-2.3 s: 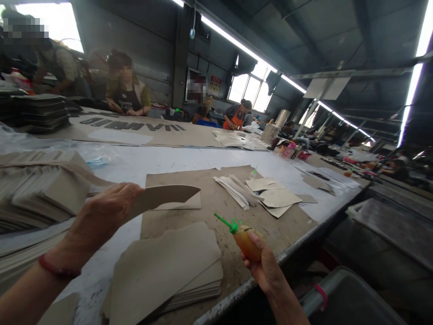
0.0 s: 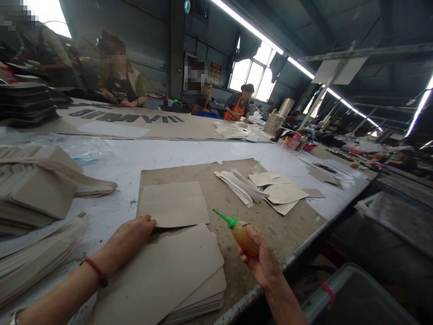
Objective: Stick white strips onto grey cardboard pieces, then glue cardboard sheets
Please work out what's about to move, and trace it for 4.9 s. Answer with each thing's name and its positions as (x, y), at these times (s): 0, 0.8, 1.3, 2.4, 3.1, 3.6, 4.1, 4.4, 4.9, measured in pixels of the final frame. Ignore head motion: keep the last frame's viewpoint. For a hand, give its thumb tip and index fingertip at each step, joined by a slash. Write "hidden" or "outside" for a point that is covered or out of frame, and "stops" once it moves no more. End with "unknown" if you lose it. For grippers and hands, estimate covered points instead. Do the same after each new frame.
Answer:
glue bottle with green nozzle: (246, 237) (215, 261) (173, 288) (240, 277) (244, 249) (252, 258) (197, 277) (168, 277) (173, 270)
large grey cardboard sheet: (162, 271) (161, 281) (160, 286) stops
left hand: (149, 230)/(152, 231) (119, 309)/(121, 266) outside/(113, 289) outside/(109, 292) outside/(111, 290) outside/(114, 291) outside/(116, 294) outside/(114, 300) outside/(113, 303)
right hand: (247, 227)/(245, 232) (209, 260)/(221, 245) (158, 304)/(182, 266) (226, 280)/(242, 256) (234, 253)/(248, 237) (241, 261)/(255, 243) (183, 287)/(205, 255) (151, 292)/(177, 256) (158, 283)/(180, 252)

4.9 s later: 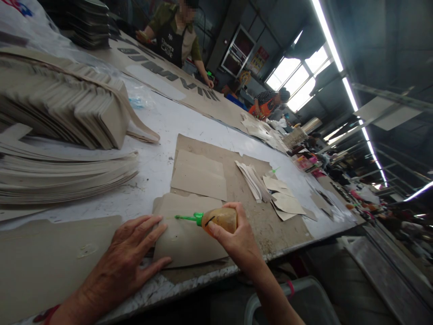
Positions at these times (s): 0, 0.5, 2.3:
glue bottle with green nozzle: (219, 221) (223, 221) (259, 225)
right hand: (210, 225)/(223, 212) (214, 224)/(226, 211) (253, 226)/(262, 218)

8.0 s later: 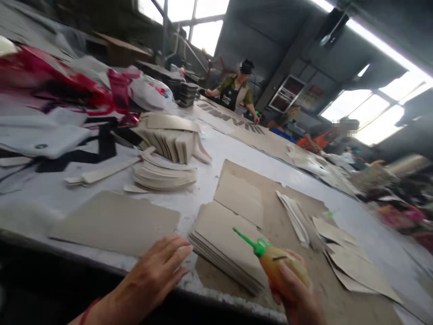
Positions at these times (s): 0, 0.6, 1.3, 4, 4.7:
glue bottle with green nozzle: hidden (254, 238) (251, 233) (311, 290) (268, 245)
left hand: (181, 262)/(193, 249) (195, 250)/(208, 240) (193, 251)/(208, 241) unknown

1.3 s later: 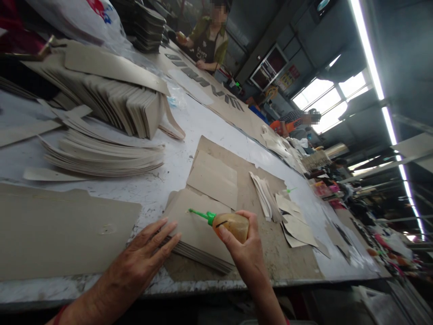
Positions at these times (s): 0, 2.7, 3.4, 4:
glue bottle with green nozzle: (230, 227) (279, 270) (248, 238) (224, 221)
right hand: (222, 226)/(235, 216) (272, 265)/(282, 260) (243, 238)/(254, 229) (216, 222)/(230, 213)

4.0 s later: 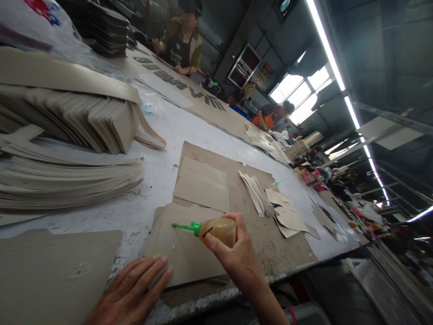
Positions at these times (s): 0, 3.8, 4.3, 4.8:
glue bottle with green nozzle: (216, 233) (257, 252) (257, 264) (256, 262)
right hand: (208, 235)/(221, 222) (267, 244)/(260, 241) (265, 255)/(259, 249) (265, 256)/(256, 251)

